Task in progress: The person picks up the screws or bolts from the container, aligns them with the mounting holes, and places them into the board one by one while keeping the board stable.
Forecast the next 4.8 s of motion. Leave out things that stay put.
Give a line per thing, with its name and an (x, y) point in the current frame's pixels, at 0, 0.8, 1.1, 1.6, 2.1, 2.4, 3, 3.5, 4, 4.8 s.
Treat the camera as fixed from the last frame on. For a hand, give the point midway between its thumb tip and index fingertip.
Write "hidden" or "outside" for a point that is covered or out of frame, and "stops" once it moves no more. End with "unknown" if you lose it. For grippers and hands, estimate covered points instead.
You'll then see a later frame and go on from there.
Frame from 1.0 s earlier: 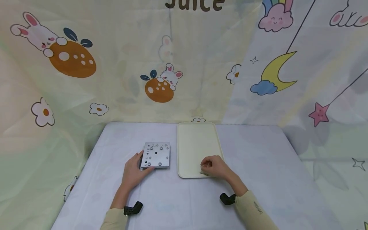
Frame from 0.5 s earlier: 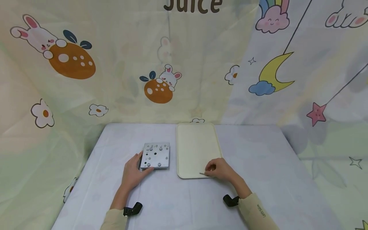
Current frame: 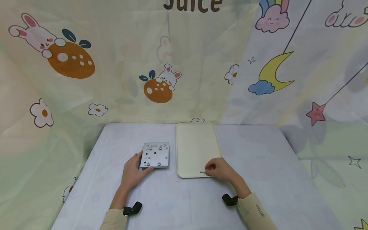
small silver screw: (204, 172) (206, 165) (206, 161) (193, 154) (174, 147) (164, 142) (150, 142) (146, 144) stops
right hand: (207, 172) (210, 168) (209, 164) (192, 156) (174, 149) (163, 144) (149, 143) (145, 145) (146, 144) (151, 142)

